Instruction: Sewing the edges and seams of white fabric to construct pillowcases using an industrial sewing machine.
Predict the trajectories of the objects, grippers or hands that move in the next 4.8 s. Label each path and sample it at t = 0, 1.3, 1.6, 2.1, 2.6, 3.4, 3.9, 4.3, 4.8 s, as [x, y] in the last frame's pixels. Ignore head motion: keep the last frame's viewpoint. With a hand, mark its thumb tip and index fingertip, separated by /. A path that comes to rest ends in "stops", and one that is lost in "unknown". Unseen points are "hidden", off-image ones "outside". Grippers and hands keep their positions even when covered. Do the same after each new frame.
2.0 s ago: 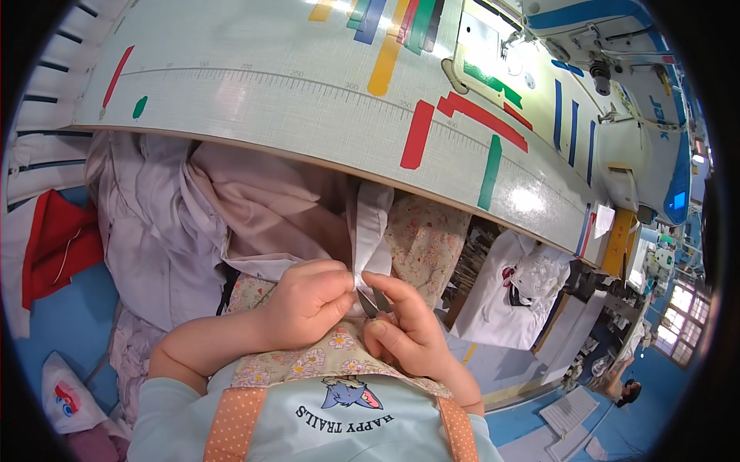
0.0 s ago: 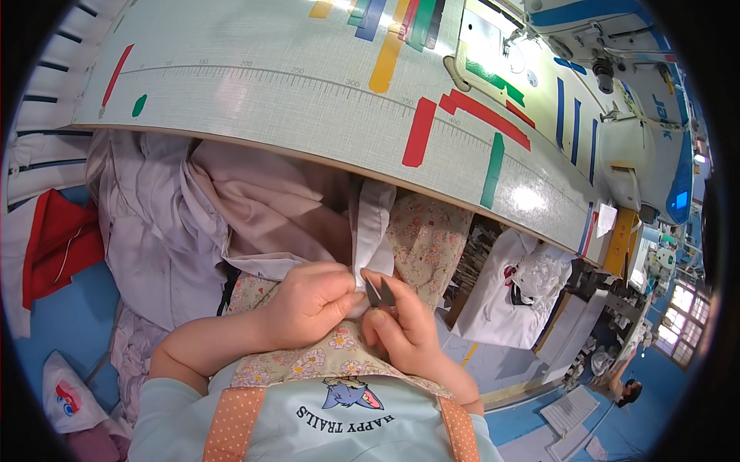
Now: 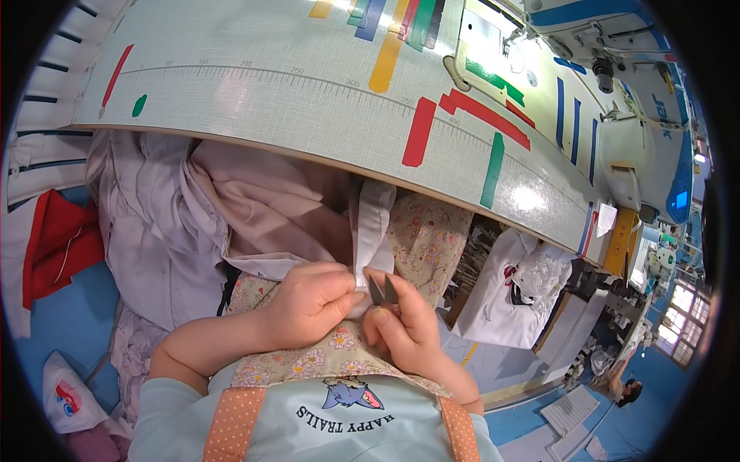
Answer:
metal thread snips: [384, 293] [377, 299] [377, 298] [375, 303] [375, 299] [367, 291] [392, 292] [371, 297] [377, 292]
left hand: [352, 296]/[360, 290] [347, 292]/[357, 285] [345, 293]/[356, 285] [346, 293]/[358, 284] [347, 291]/[357, 284] [343, 286]/[355, 278] [341, 287]/[351, 276] [338, 289]/[349, 281] [340, 293]/[354, 283]
right hand: [375, 314]/[369, 269] [372, 310]/[366, 269] [371, 315]/[364, 271] [372, 323]/[363, 272] [368, 316]/[362, 270] [363, 303]/[364, 261] [382, 310]/[385, 261] [369, 319]/[362, 267] [370, 313]/[362, 268]

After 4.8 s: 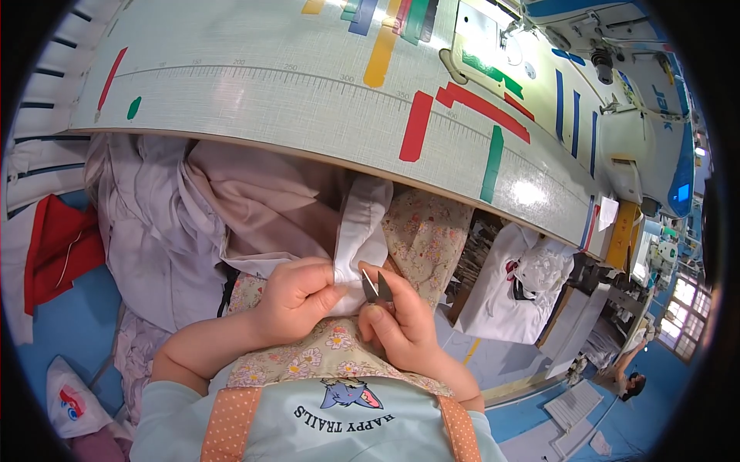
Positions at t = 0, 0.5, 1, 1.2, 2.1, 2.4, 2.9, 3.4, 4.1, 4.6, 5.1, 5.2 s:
white fabric pillowcase: [324, 234] [323, 234] [328, 232] [328, 232] [331, 234] [337, 239] [337, 230] [339, 234] [361, 246] [358, 236] [341, 232] [342, 232]
metal thread snips: [377, 290] [372, 295] [387, 279] [387, 284] [385, 297] [421, 283] [407, 306] [414, 325] [424, 317] [430, 284] [395, 282] [391, 282]
left hand: [340, 291]/[354, 281] [339, 289]/[350, 280] [344, 316]/[345, 310] [345, 322]/[347, 316] [348, 333]/[353, 328] [352, 334]/[361, 325] [370, 307]/[381, 303] [362, 297]/[368, 292] [345, 277]/[353, 250] [341, 297]/[367, 260] [337, 292]/[381, 281] [335, 294]/[377, 284]
right hand: [370, 311]/[362, 266] [370, 314]/[362, 268] [379, 289]/[373, 269] [379, 295]/[373, 281] [385, 304]/[386, 291] [401, 291]/[409, 284] [394, 299]/[396, 290] [396, 309]/[397, 296] [406, 300]/[410, 289] [398, 289]/[405, 278] [365, 287]/[366, 268] [366, 283]/[367, 274]

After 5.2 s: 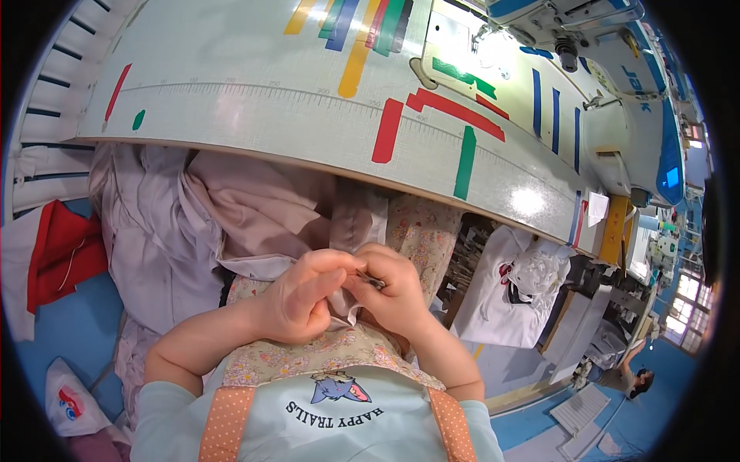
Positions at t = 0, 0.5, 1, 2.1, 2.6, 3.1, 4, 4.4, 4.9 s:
white fabric pillowcase: [324, 233] [328, 240] [328, 238] [325, 245] [325, 247] [332, 249] [330, 240] [334, 246] [335, 236]
metal thread snips: [373, 281] [397, 255] [384, 280] [363, 310] [391, 280] [401, 297] [410, 286] [404, 278] [407, 273]
left hand: [320, 293]/[350, 275] [310, 296]/[317, 237] [313, 296]/[327, 243] [311, 315]/[313, 310] [310, 319]/[315, 311] [324, 275]/[323, 273] [348, 310]/[347, 287] [333, 293]/[326, 292] [345, 305]/[343, 282]
right hand: [350, 282]/[350, 273] [368, 265]/[365, 246] [351, 293]/[353, 283] [358, 319]/[357, 314] [373, 298]/[374, 289] [371, 313]/[377, 288] [385, 297]/[386, 290] [382, 293]/[390, 289] [382, 290]/[390, 293]

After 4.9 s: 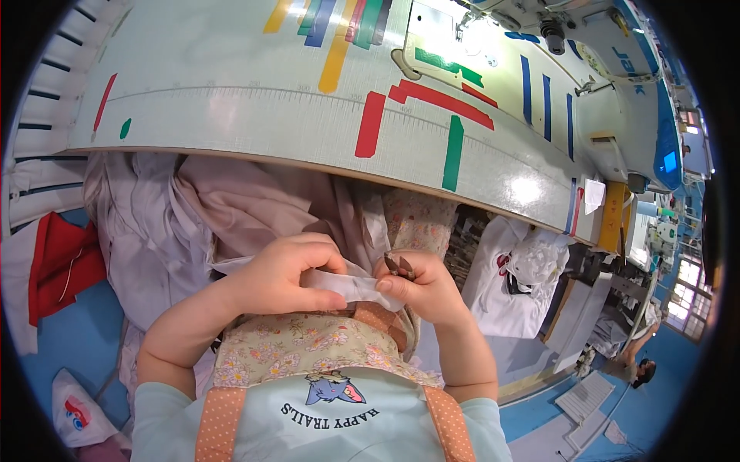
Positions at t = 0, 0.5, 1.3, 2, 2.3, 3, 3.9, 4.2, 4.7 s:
white fabric pillowcase: [326, 233] [336, 234] [326, 228] [273, 266] [261, 274] [225, 258] [261, 241] [277, 240] [283, 242]
metal thread snips: [400, 268] [400, 282] [590, 191] stops
left hand: [338, 303]/[335, 279] [334, 298]/[323, 284] [291, 298]/[312, 290] [251, 341]/[246, 330] [203, 314]/[177, 298] [102, 289]/[77, 272] [137, 238]/[128, 240] [140, 240]/[128, 242] [138, 246]/[125, 248]
right hand: [375, 286]/[384, 288] [377, 297]/[382, 287] [409, 292]/[421, 263] [325, 320]/[324, 306] [367, 292]/[367, 280] [381, 275]/[381, 267] [385, 268]/[386, 264] [409, 271]/[413, 268] [432, 269]/[440, 270]

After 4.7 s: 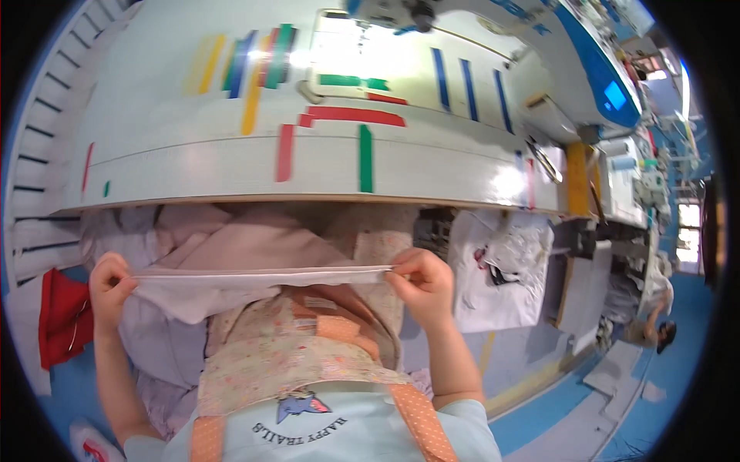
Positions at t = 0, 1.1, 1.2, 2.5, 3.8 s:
white fabric pillowcase: [249, 268] [238, 269] [238, 267] [412, 216] [415, 210]
left hand: [134, 283]/[123, 285] [157, 273]/[143, 278] [156, 269]/[143, 274] [291, 183]/[293, 179] [324, 174]/[321, 164]
right hand: [393, 277]/[400, 276] [482, 230]/[479, 228] [483, 228]/[480, 224] [532, 198]/[534, 196] [541, 204]/[543, 204]

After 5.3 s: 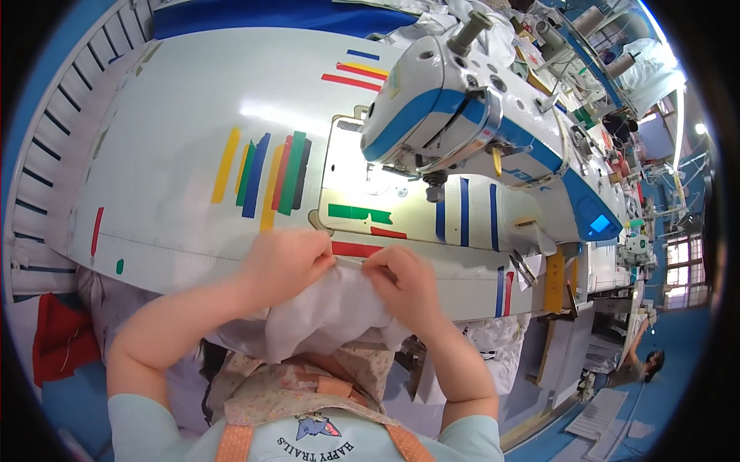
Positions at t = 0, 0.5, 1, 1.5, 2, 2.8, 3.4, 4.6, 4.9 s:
white fabric pillowcase: [330, 310] [336, 289] [331, 285] [330, 284] [332, 282] [336, 277] [336, 272] stops
left hand: [329, 261]/[322, 253] [343, 231]/[340, 220] [340, 226]/[328, 220] [343, 219]/[332, 212] [343, 219]/[337, 213] [345, 186]/[339, 182] [347, 180]/[346, 174] [346, 187]/[343, 183] [344, 186]/[339, 183]
right hand: [371, 269]/[370, 263] [384, 238]/[384, 233] [381, 239]/[390, 240] [380, 233]/[393, 232] [384, 234]/[380, 226] [388, 210]/[386, 207] [405, 214]/[412, 204] [412, 229]/[409, 231] [423, 210]/[409, 214]

